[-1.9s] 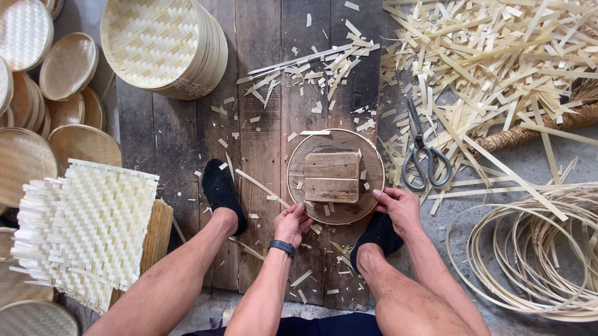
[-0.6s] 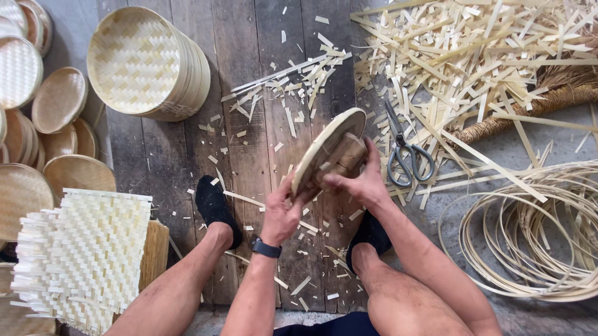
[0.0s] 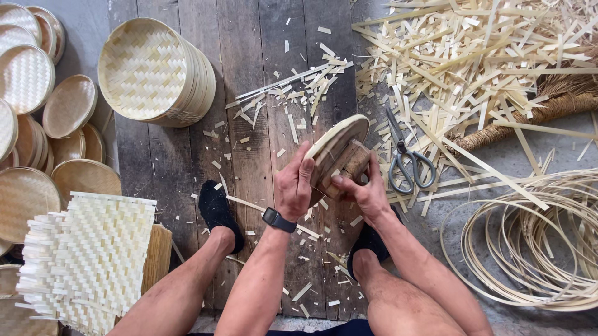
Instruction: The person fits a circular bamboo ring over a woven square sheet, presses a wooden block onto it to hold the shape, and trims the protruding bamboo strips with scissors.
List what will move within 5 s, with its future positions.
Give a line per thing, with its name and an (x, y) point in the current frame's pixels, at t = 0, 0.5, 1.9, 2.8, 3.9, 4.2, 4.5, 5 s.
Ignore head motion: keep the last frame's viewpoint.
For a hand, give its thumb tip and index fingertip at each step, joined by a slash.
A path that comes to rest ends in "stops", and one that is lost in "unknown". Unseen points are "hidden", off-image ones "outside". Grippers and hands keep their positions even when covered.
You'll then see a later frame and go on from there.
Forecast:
round wooden mold with block handle: (342, 162) (348, 178) hidden (316, 168) (316, 168) (316, 168) (316, 168) hidden
round woven bamboo tray: (330, 147) (257, 155) (324, 157) (137, 65) (145, 68) stops
square woven bamboo sheet: (101, 256) (101, 256) (101, 256) (101, 256) (101, 256) (102, 260) (56, 252) (322, 178)
left hand: (310, 161)/(308, 140) (198, 149)/(215, 149) (314, 219)/(322, 202) (146, 116)/(151, 106) (141, 157)/(128, 137) (146, 262)/(116, 254) (63, 278)/(62, 287) (301, 233)/(301, 220)
right hand: (336, 182)/(365, 147) (378, 188)/(359, 178) (364, 210)/(365, 203) (365, 210)/(367, 202) (367, 207)/(369, 201) (365, 206)/(368, 200) (364, 204)/(367, 198) (390, 184)/(377, 181)

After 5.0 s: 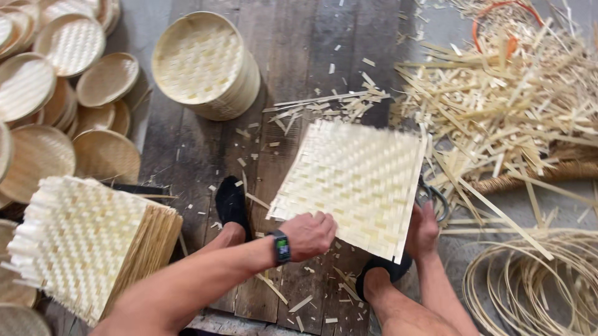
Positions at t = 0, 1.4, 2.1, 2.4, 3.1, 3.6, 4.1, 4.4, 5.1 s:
square woven bamboo sheet: (350, 187) (346, 177) (344, 172) (347, 168) (354, 177) stops
thin bamboo ring: hidden hidden hidden hidden (542, 220) (410, 202) (365, 189) (360, 154) (394, 289)
left hand: (325, 231)/(327, 219) (327, 208)/(329, 170) (335, 224)/(346, 198) (339, 224)/(351, 197) (366, 197)/(357, 171) (343, 151)/(355, 159) (295, 146)/(300, 165) (283, 137)/(291, 152) (343, 173)/(355, 217)
right hand: (410, 205)/(396, 201) (386, 193)/(390, 193) (384, 190)/(389, 193) (439, 217)/(448, 215) outside (498, 170)/(476, 185) (447, 164)/(441, 194) (404, 197)/(420, 178) (356, 218)/(363, 206)

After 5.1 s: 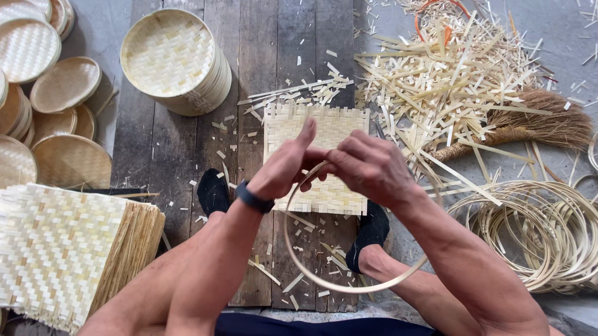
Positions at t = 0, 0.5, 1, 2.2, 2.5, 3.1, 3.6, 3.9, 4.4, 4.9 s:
square woven bamboo sheet: (316, 159) (316, 159) (316, 159) (316, 159) (316, 159) (316, 159) (316, 159) (316, 159) (316, 159) (315, 141)
thin bamboo ring: (363, 220) (358, 215) (340, 148) (320, 149) (315, 157) (311, 157) (310, 157) (311, 160) (310, 160) (315, 153)
left hand: (307, 123)/(322, 167) (305, 124)/(312, 166) (268, 111)/(279, 129) (261, 128)/(262, 129) (272, 153)/(267, 143) (268, 155)/(265, 148) (268, 156)/(263, 150) (269, 158)/(264, 152) (268, 158)/(263, 154) (308, 123)/(305, 109)
right hand: (323, 166)/(327, 152) (314, 163)/(321, 150) (416, 115)/(396, 128) (375, 139)/(371, 137) (357, 154)/(362, 147) (353, 157)/(359, 153) (353, 157)/(357, 152) (355, 159)/(359, 154) (353, 159)/(358, 155) (295, 191)/(299, 153)

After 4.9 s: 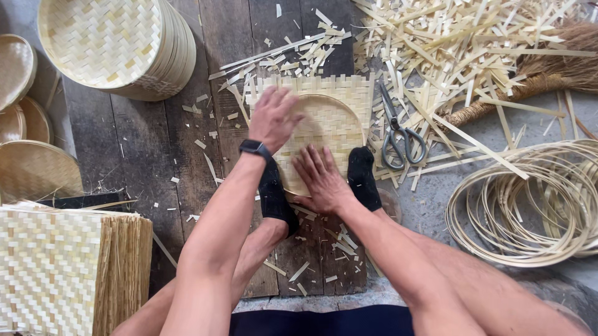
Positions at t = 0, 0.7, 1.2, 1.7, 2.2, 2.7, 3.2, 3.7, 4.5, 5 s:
square woven bamboo sheet: (311, 135) (318, 139) (313, 148) (310, 154) (311, 153) (311, 161) (302, 167) (313, 157) (320, 151) (318, 159)
thin bamboo ring: (313, 146) (316, 148) (312, 151) (310, 156) (310, 155) (313, 161) (302, 167) (313, 158) (321, 155) (318, 161)
large metal scissors: (396, 129) (396, 129) (396, 129) (396, 129) (396, 129) (396, 129) (396, 129) (396, 129) (396, 129) (384, 134)
left hand: (302, 113)/(295, 96) (312, 95)/(309, 88) (314, 89)/(305, 101) (314, 95)/(304, 110) (310, 93)/(301, 101) (273, 112)/(273, 129) (260, 137)/(251, 123) (245, 163)/(242, 160) (232, 138)/(259, 137) (346, 157)/(284, 145)
right hand: (294, 198)/(294, 155) (286, 189)/(289, 161) (324, 96)/(325, 94) (345, 99)/(345, 118) (346, 89)/(352, 93) (287, 97)/(296, 110) (386, 109)/(391, 121) (395, 182)/(395, 174) (388, 134)/(366, 135) (391, 157)/(409, 144)

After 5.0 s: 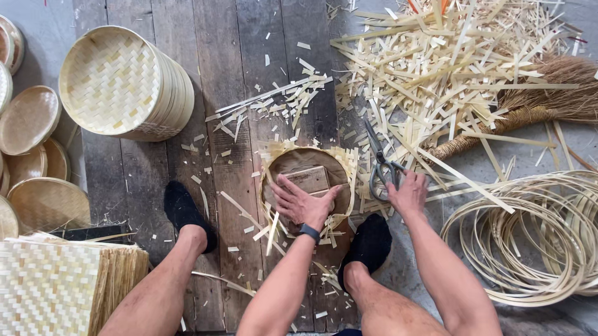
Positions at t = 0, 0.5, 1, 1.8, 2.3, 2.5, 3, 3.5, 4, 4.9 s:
round wooden mold with block handle: (307, 185) (309, 179) (307, 184) (312, 184) (315, 186) (316, 185) (317, 190) (312, 191) (314, 195) (307, 191)
large metal scissors: (381, 161) (384, 167) (378, 189) (369, 176) (374, 174) (360, 170) (361, 168) (361, 168) (360, 174) (358, 167)
left hand: (337, 186)/(276, 175) (328, 204)/(309, 155) (336, 195)/(293, 159) (339, 194)/(312, 156) (336, 204)/(323, 160) (337, 207)/(327, 161) (329, 215)/(334, 170) (333, 208)/(304, 158) (318, 220)/(325, 167) (333, 181)/(283, 165)
right hand: (389, 185)/(408, 171) (381, 193)/(398, 182) (372, 203)/(391, 188) (382, 179)/(390, 180) (394, 176)/(396, 176) (369, 175)/(389, 163) (376, 178)/(386, 164) (369, 180)/(386, 168) (368, 181)/(383, 164) (366, 178)/(382, 163)

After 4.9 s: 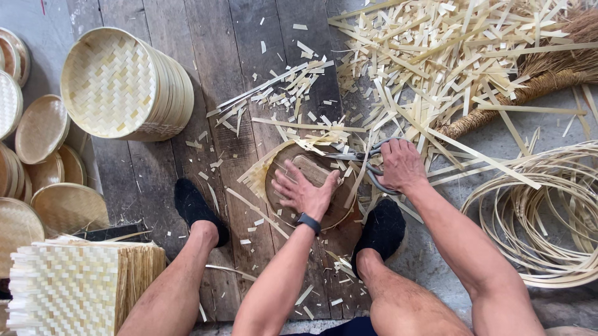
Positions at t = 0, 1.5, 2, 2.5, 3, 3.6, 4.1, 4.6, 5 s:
large metal scissors: (364, 158) (364, 160) (368, 163) (371, 165) (359, 163) (362, 158) (365, 159) (434, 200) (453, 118)
left hand: (338, 175)/(285, 161) (332, 200)/(288, 159) (325, 213)/(304, 158) (315, 223)/(322, 162) (334, 202)/(300, 162) (323, 215)/(315, 168) (314, 227)/(324, 182) (329, 193)/(296, 156) (329, 194)/(297, 156)
right hand: (373, 169)/(389, 152) (377, 168)/(388, 161) (381, 165)/(389, 162) (376, 171)/(388, 160) (376, 171)/(384, 157) (374, 167)/(385, 167) (377, 166)/(390, 165) (421, 210)/(439, 210) (442, 127)/(461, 134)

